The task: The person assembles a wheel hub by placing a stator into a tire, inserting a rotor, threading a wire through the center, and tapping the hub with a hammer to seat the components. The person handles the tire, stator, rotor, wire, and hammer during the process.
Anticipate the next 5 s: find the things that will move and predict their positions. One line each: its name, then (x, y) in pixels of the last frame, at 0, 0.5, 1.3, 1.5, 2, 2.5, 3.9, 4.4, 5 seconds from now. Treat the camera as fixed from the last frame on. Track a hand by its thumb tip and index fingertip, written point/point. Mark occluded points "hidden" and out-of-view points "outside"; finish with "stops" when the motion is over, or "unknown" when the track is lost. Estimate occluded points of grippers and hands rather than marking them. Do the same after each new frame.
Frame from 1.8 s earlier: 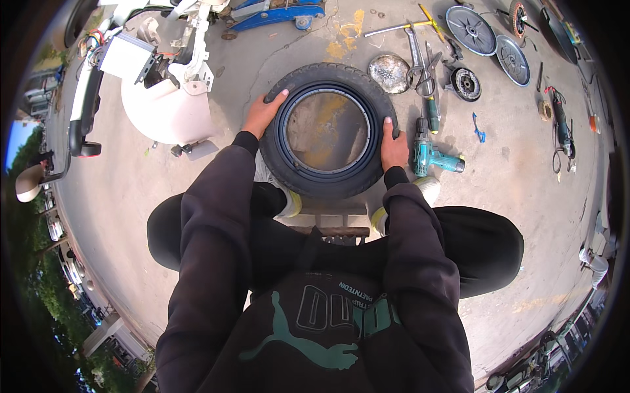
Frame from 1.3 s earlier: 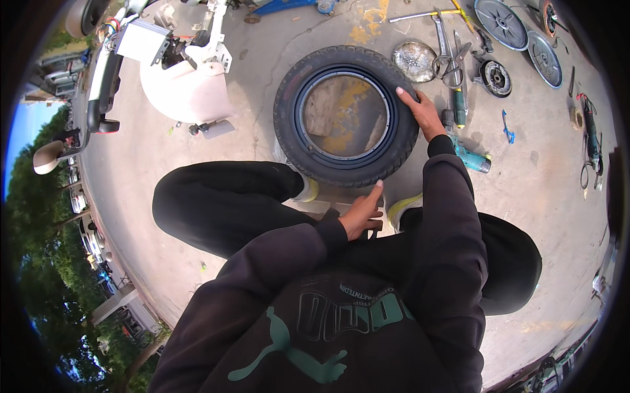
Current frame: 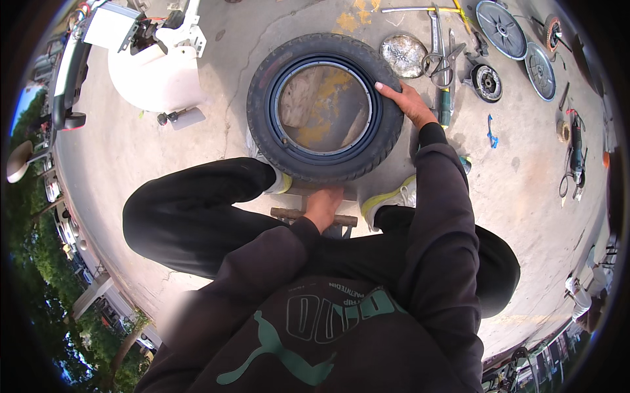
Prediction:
black tire with rim: (324, 107) (325, 109) (345, 111) (346, 111) (344, 106) (351, 111) stops
worn wooden block: (295, 100) (295, 100) (295, 100) (295, 100) (295, 100) (295, 100) (268, 82) stops
left hand: (330, 181)/(337, 183) (363, 182)/(353, 167) (380, 182)/(383, 183) (379, 192)/(373, 190) (281, 73)/(269, 78) (286, 76)/(280, 83) (266, 88)/(267, 95) (264, 105)/(276, 104) (263, 102)/(264, 102)
right hand: (378, 83)/(385, 82) (376, 85)/(382, 82) (402, 90)/(404, 90) (404, 90)/(406, 90) (403, 106)/(431, 115) (420, 121)/(428, 128) (306, 159)/(302, 135) stops

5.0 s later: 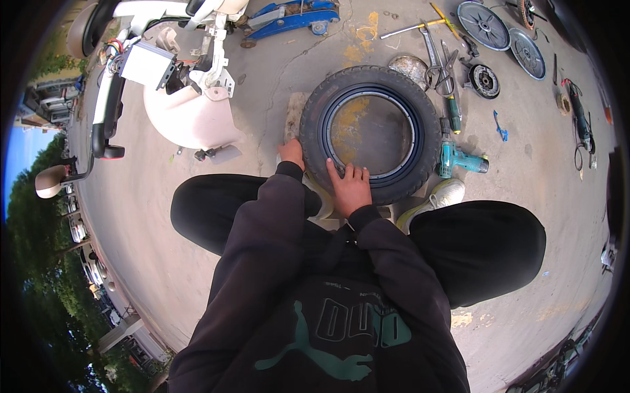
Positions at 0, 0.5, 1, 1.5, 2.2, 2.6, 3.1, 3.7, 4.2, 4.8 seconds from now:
flat brown block: hidden hidden hidden (434, 174) (432, 184) (430, 181) (444, 142) stops
left hand: (291, 138)/(292, 138) (310, 106)/(303, 119) (386, 127)/(374, 115) (433, 181)/(404, 141) (430, 176)/(407, 141) (432, 177)/(405, 141) (363, 73)/(355, 73) (314, 94)/(307, 104) (324, 89)/(314, 97) (333, 90)/(316, 88)
right hand: (338, 185)/(330, 159) (448, 132)/(458, 139) (454, 167)/(446, 178) (434, 182)/(403, 177) (433, 187)/(415, 176) (431, 188)/(412, 177) (460, 158)/(460, 166) (442, 122)/(440, 133) (444, 127)/(457, 128) (412, 137)/(419, 120)

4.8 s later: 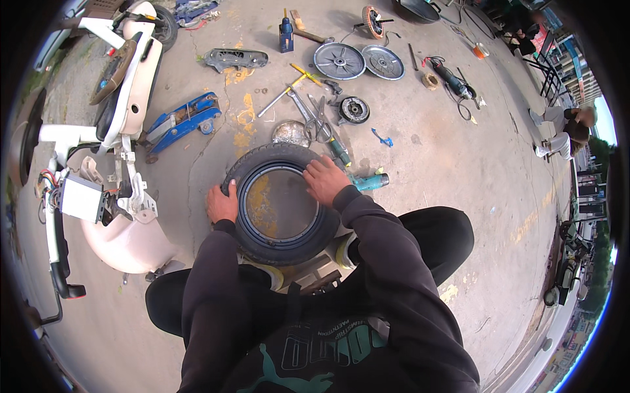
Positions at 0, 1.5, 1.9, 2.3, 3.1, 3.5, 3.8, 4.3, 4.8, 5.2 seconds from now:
copper-wound stator with axle: (373, 23) (367, 16) (367, 18) (376, 26) outside (409, 9) (465, 76) (573, 154) (518, 163) (371, 174)
black motor cable: hidden (354, 49) (372, 57) (381, 70) (379, 54) (376, 60) (402, 113) (480, 185) (456, 194) (437, 201)
left hand: (233, 181)/(219, 184) (272, 117)/(256, 107) unknown
right hand: (312, 189)/(312, 173) (358, 29)/(357, 31) (380, 41)/(377, 43) (372, 44)/(381, 45) (368, 10)/(370, 14) (425, 25)/(419, 31) (470, 99)/(465, 101) (556, 164)/(553, 161) (442, 155)/(451, 134) (353, 182)/(356, 166)

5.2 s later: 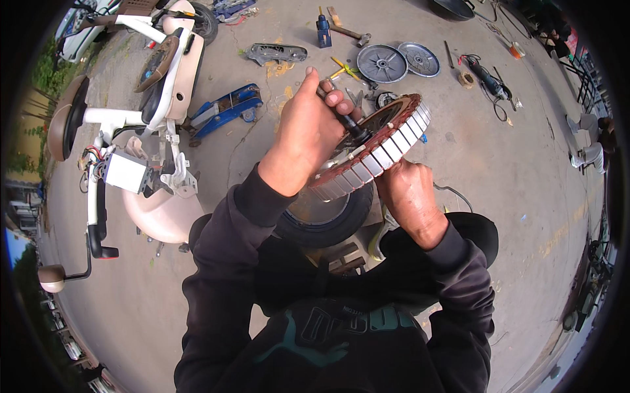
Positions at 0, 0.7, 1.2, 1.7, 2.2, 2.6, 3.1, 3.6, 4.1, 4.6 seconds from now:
copper-wound stator with axle: (369, 147) (359, 178) (356, 179) (362, 160) (363, 162) (352, 148) (331, 171) (318, 185) stops
black motor cable: (455, 193) hidden hidden hidden hidden (383, 221) (385, 174) (384, 140) (376, 141) (375, 139)
left hand: (312, 69)/(328, 87) (266, 67)/(289, 117) (265, 89)/(319, 94) (264, 92)/(309, 97) (303, 96)/(320, 111) (297, 109)/(310, 119) (304, 221)/(277, 204) (310, 222)/(275, 210) stops
right hand: (377, 169)/(380, 154) (359, 197)/(353, 178) (358, 214)/(358, 196) (373, 186)/(375, 179) (382, 184)/(383, 176) (366, 158)/(380, 182) (351, 170)/(365, 165) (334, 178)/(335, 177) (323, 183)/(326, 182) (323, 182)/(327, 182)

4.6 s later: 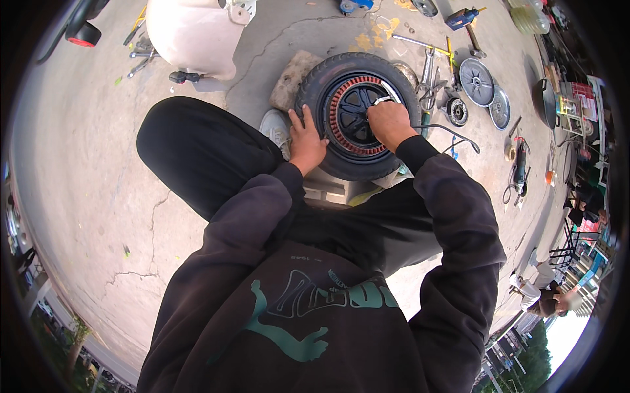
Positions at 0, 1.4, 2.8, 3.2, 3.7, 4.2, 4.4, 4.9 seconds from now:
black motor cable: (451, 131) (460, 161) (499, 51) (381, 38) (387, 8) (381, 8) (372, 8) (389, 16)
left hand: (326, 141)/(302, 106) (374, 93)/(364, 59) (472, 55)/(481, 29) (422, 98)/(444, 58) (417, 47)/(415, 39) (450, 100)/(451, 93) (439, 98)/(442, 93) (431, 101)/(430, 100)
right hand: (377, 118)/(378, 120) (405, 163)/(406, 152) (495, 108)/(494, 112) (421, 85)/(423, 85) (473, 104)/(477, 104) (484, 123)/(484, 122) (481, 120)/(479, 116) (458, 115)/(454, 107)

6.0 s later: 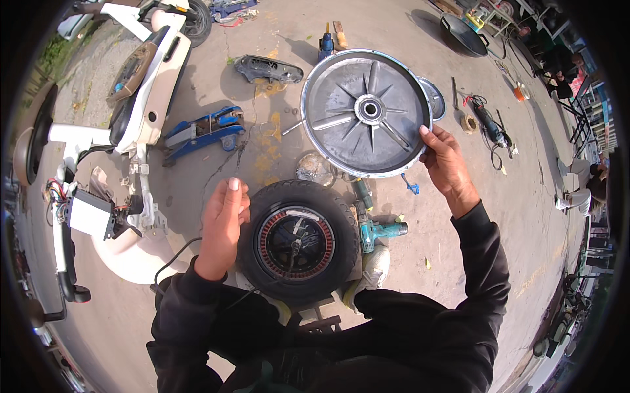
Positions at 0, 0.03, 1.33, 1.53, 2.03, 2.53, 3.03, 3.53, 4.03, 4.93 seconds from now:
black motor cable: (182, 251) (175, 258) hidden hidden hidden hidden hidden hidden (324, 198) (479, 296)
round hub cover with sprocket: (367, 113) (360, 117) (154, 243) (171, 255) (242, 238) (313, 196) (290, 183) (304, 182) (483, 162) (453, 152)
left hand: (228, 182)/(243, 193) (223, 172)/(242, 185) (203, 274)/(218, 195) (240, 283)/(266, 215) (291, 266)/(316, 209) (315, 231)/(336, 178) (268, 179)/(310, 168) (310, 212)/(343, 220) (299, 231)/(303, 234) (438, 315)/(462, 303)
right hand: (420, 124)/(410, 122) (423, 133)/(411, 130) (203, 354)/(236, 261) (222, 337)/(281, 325) (283, 303)/(358, 259) (341, 260)/(383, 181) (324, 252)/(396, 175) (329, 214)/(388, 164) (485, 213)/(473, 182) (459, 198)/(448, 172)

